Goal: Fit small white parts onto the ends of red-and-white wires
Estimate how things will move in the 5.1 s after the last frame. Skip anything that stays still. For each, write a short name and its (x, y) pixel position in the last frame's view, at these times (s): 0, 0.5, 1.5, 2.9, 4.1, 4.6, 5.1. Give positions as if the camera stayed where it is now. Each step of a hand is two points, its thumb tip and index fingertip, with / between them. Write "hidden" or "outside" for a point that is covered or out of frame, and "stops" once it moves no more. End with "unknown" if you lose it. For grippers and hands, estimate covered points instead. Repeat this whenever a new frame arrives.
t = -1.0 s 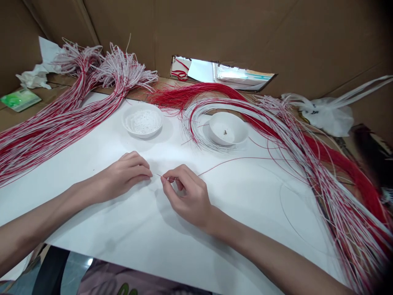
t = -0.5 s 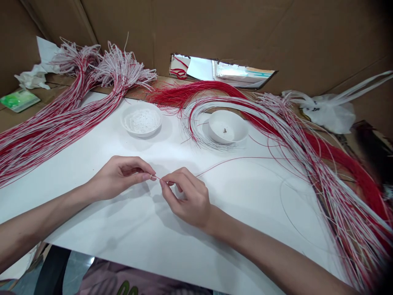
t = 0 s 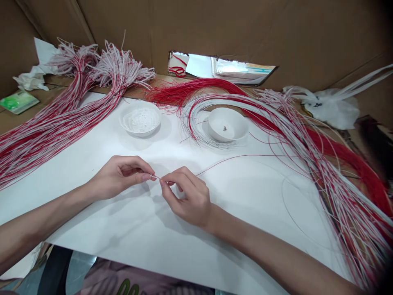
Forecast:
left hand: (152, 175)/(153, 174) (152, 177)/(153, 175) (152, 180)/(155, 169) (141, 169)/(147, 157) (141, 171)/(142, 173) (151, 175)/(151, 173) (152, 176)/(151, 174)
right hand: (166, 181)/(163, 185) (166, 182)/(163, 186) (164, 184)/(161, 188) (175, 177)/(168, 179) (164, 178)/(162, 181) (164, 182)/(162, 185) (166, 181)/(163, 185)

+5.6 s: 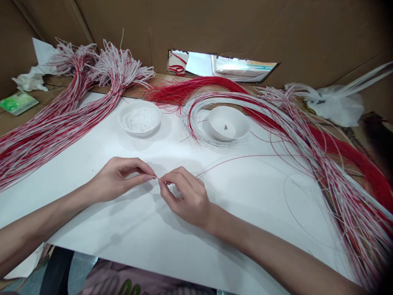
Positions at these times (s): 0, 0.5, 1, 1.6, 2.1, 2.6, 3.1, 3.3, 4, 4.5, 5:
single thin red wire: (228, 159) (229, 159) (229, 158) (229, 159) (227, 160) (228, 160) (229, 159) (230, 159) (234, 156) (236, 156) (231, 160)
left hand: (153, 176)/(154, 177) (152, 177)/(152, 174) (153, 178)/(152, 175) (152, 178)/(152, 175) (153, 181)/(152, 178) (154, 180)/(153, 178) (150, 178)/(153, 180) (146, 174)/(150, 175) (139, 171)/(141, 169) (141, 170)/(145, 173) (148, 174)/(148, 173)
right hand: (166, 183)/(162, 185) (166, 183)/(163, 186) (166, 183)/(164, 187) (166, 183)/(163, 187) (164, 185)/(161, 188) (163, 184)/(160, 186) (160, 184)/(157, 182) (168, 179)/(163, 182) (172, 168)/(168, 171) (174, 166)/(172, 167) (164, 182)/(161, 184)

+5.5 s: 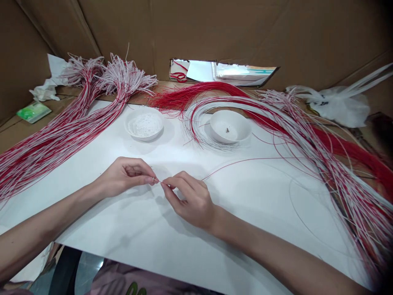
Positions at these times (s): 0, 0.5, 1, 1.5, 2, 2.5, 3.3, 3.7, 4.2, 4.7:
single thin red wire: (232, 163) (233, 162) (243, 162) (248, 163) (249, 162) (249, 162) (246, 163) stops
left hand: (154, 180)/(154, 177) (155, 181)/(156, 177) (196, 140)/(198, 141) (205, 113)/(209, 118) (145, 135)/(145, 136) (149, 128)/(150, 128) (158, 177)/(154, 167) (157, 179)/(155, 169) stops

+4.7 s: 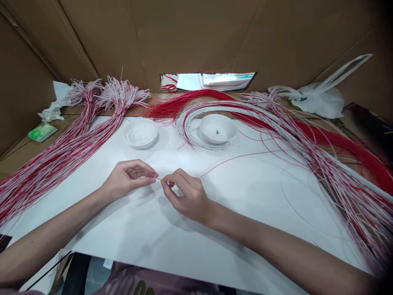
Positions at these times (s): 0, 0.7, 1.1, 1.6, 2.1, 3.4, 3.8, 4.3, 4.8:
left hand: (156, 181)/(153, 174) (155, 181)/(153, 173) (155, 183)/(154, 175) (155, 183)/(155, 175) (153, 182)/(155, 176) (150, 174)/(153, 168) (150, 170)/(155, 169) (153, 173)/(153, 171) (156, 177)/(154, 175)

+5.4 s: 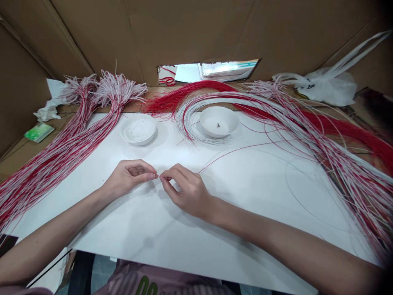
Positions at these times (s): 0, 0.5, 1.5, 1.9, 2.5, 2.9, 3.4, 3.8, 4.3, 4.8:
left hand: (156, 175)/(155, 173) (156, 175)/(155, 174) (157, 175)/(156, 176) (154, 177)/(158, 178) (149, 169)/(151, 170) (144, 172)/(148, 169) (145, 171)/(150, 172) (149, 172)/(150, 171) (153, 177)/(152, 173) (153, 178)/(154, 176)

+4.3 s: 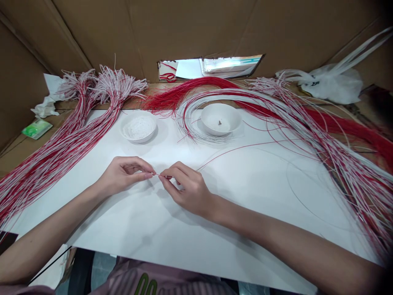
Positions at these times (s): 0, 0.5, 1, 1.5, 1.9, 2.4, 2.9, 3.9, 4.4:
left hand: (153, 175)/(152, 171) (153, 176)/(153, 173) (155, 177)/(155, 176) (155, 176)/(156, 177) (152, 175)/(154, 177) (151, 175)/(155, 176) (152, 176)/(156, 176) (147, 167)/(150, 168) (147, 177)/(144, 174)
right hand: (165, 177)/(161, 180) (165, 178)/(161, 181) (163, 179)/(160, 181) (162, 181)/(159, 182) (165, 180)/(161, 184) (165, 180)/(162, 184) (164, 179)/(160, 181) (173, 175)/(164, 170) (167, 173)/(162, 176)

